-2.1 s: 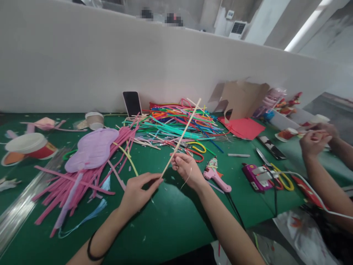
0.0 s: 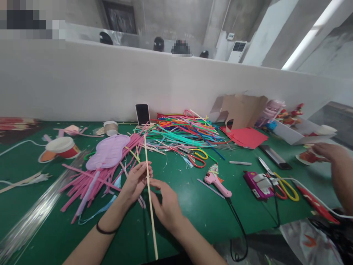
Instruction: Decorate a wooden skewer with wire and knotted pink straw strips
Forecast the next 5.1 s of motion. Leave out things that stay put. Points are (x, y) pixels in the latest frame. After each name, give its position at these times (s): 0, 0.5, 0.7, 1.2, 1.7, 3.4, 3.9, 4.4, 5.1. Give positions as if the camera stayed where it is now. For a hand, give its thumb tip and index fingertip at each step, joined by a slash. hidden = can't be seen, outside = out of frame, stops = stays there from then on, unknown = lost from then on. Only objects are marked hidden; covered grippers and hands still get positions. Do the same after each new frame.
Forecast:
wooden skewer with wire loops: (150, 196) (165, 194) (174, 201) (176, 208) (176, 208) stops
lilac pipe-cleaner fan with blue tassel: (108, 152) (108, 152) (108, 152) (108, 152) (108, 152) hidden (45, 168) (89, 159) (106, 157)
bunch of pink pipe cleaners: (97, 179) (97, 179) (97, 179) (97, 179) (97, 179) (103, 171) (108, 169) (125, 161) (117, 169)
left hand: (148, 165)/(149, 164) (161, 172)/(163, 173) (162, 176)/(163, 172) (166, 183)/(165, 182) (164, 188)/(165, 188) unknown
right hand: (152, 195)/(149, 186) (179, 170)/(181, 172) (187, 166)/(185, 173) (175, 175)/(161, 183) (170, 178)/(163, 188) (119, 181)/(111, 171) (108, 169)/(103, 170) (127, 152)/(123, 149) (140, 180)/(137, 172)

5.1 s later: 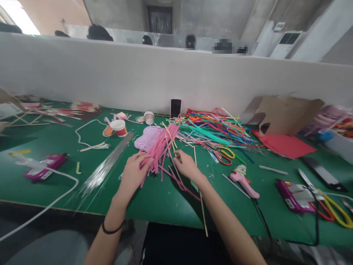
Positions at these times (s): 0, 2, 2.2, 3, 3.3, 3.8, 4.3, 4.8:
wooden skewer with wire loops: (201, 196) (201, 196) (201, 196) (198, 140) (196, 140) (194, 132) (199, 127) (197, 128)
bunch of pink pipe cleaners: (161, 146) (173, 133) (156, 148) stops
single pink pipe cleaner: hidden (234, 169) (231, 168) (238, 162) (236, 164) (227, 159) (231, 162) (203, 153)
left hand: (154, 160)/(153, 156) (191, 118)/(187, 118) (179, 111)/(176, 113) (185, 158)/(182, 162) (183, 154)/(181, 159) (187, 152)/(188, 158) (195, 140)/(194, 141) (193, 141)/(190, 139)
right hand: (173, 160)/(170, 154) (233, 164)/(229, 160) (229, 167)/(227, 167) (235, 160)/(234, 164) (235, 161)/(233, 164) (233, 164)/(227, 163) (229, 166)/(223, 165) (203, 159)/(196, 150)

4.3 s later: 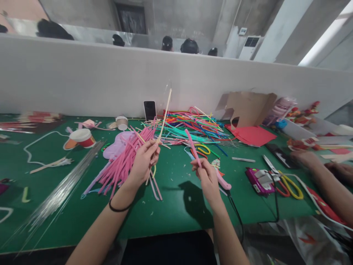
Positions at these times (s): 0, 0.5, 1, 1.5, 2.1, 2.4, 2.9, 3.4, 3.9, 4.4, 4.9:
wooden skewer with wire loops: (162, 130) (163, 130) (159, 133) (155, 136) (165, 137) (167, 138) (174, 140) (170, 139) (174, 134) (164, 133) (151, 134)
single pink pipe cleaner: (199, 162) (174, 156) (173, 158) (172, 162) (178, 165) (181, 159) (186, 156) (184, 157) (187, 154) (185, 153) (185, 145)
left hand: (160, 144)/(162, 145) (161, 146)/(160, 143) (157, 146)/(158, 152) (155, 144)/(155, 152) (161, 149)/(162, 153) (163, 152)/(162, 157) (164, 158)/(163, 161) (164, 155)/(163, 154) (164, 151)/(162, 150) (161, 149)/(159, 149) (156, 145)/(154, 147)
right hand: (197, 166)/(191, 165) (174, 162)/(166, 154) (170, 159)/(168, 162) (170, 162)/(167, 165) (167, 159)/(166, 161) (170, 156)/(168, 158) (173, 155)/(167, 155) (164, 158)/(164, 156) (168, 151)/(167, 153) (163, 148)/(161, 149) (189, 145)/(188, 145)

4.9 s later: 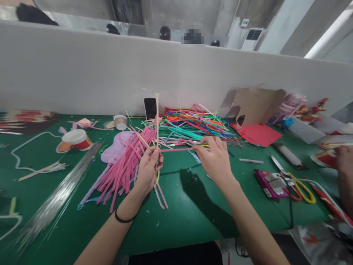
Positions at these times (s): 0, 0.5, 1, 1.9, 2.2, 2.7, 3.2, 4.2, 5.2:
wooden skewer with wire loops: (157, 139) (159, 144) (160, 149) (168, 149) (166, 153) (164, 155) (167, 156) (172, 149) (169, 146)
single pink pipe cleaner: (193, 149) (199, 144) (203, 176) (195, 145) (182, 133) (196, 145) (196, 157) (198, 160) (188, 153)
left hand: (161, 150)/(158, 151) (162, 152)/(160, 154) (165, 154)/(162, 156) (170, 156)/(168, 158) (169, 160)/(168, 160) (167, 159)/(164, 161) (168, 159)/(169, 163) (171, 159)/(172, 162) (170, 155)/(169, 156)
right hand: (198, 148)/(196, 148) (202, 158)/(201, 152) (192, 170)/(183, 154) (190, 129)/(198, 142) (220, 120)/(219, 118) (209, 147)/(207, 147) (188, 163)/(182, 158) (176, 163)/(176, 161) (173, 152)/(173, 154)

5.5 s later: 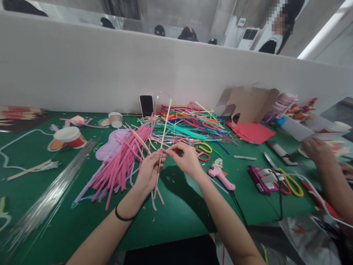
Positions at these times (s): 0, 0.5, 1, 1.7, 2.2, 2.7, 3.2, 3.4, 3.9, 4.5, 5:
wooden skewer with wire loops: (162, 144) (164, 141) (161, 142) (158, 142) (156, 144) (165, 146) (171, 146) (171, 146) (168, 147) (173, 144) (168, 144)
single pink pipe cleaner: (182, 153) (183, 155) (186, 167) (182, 170) (183, 165) (176, 144) (179, 139) (180, 137) (190, 136) (191, 134) (192, 139)
left hand: (164, 151)/(163, 153) (164, 153)/(164, 152) (163, 152)/(163, 157) (156, 149)/(163, 155) (156, 150)/(158, 156) (163, 155)/(160, 160) (168, 158)/(165, 163) (168, 156)/(166, 159) (167, 153)/(164, 153) (172, 159)/(165, 155) (168, 154)/(166, 151)
right hand: (166, 151)/(167, 153) (167, 151)/(162, 149) (164, 154)/(158, 152) (167, 162)/(163, 160) (169, 160)/(167, 158) (173, 153)/(171, 149) (177, 149)/(181, 135) (178, 148)/(180, 140) (178, 146)/(183, 145) (181, 145)/(185, 142) (182, 147)/(189, 144)

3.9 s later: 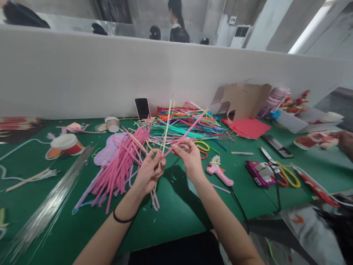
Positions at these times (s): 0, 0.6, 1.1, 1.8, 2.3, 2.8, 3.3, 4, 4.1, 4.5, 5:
wooden skewer with wire loops: (164, 147) (169, 144) (164, 144) (164, 145) (163, 143) (161, 143) (164, 146) (162, 156) (164, 153) (161, 151) (155, 145)
single pink pipe cleaner: (185, 135) (185, 133) (187, 138) (191, 137) (180, 156) (177, 141) (181, 137) (170, 124) (185, 133) (189, 159) (185, 166)
left hand: (163, 153)/(161, 154) (168, 159)/(161, 156) (164, 154)/(162, 152) (167, 157)/(162, 156) (164, 155)/(164, 153) (162, 155)/(162, 153) (165, 157)/(164, 156) (166, 157)/(165, 156) (168, 158)/(166, 157) (163, 155)/(161, 153) (157, 152)/(157, 152)
right hand: (174, 146)/(179, 144) (176, 145)/(181, 142) (177, 147)/(184, 143) (191, 143)/(190, 134) (178, 164)/(172, 159) (187, 156)/(186, 138) (193, 130)/(196, 121) (179, 147)/(172, 130) (176, 145)/(167, 130) (178, 164)/(178, 162) (186, 165)/(185, 170)

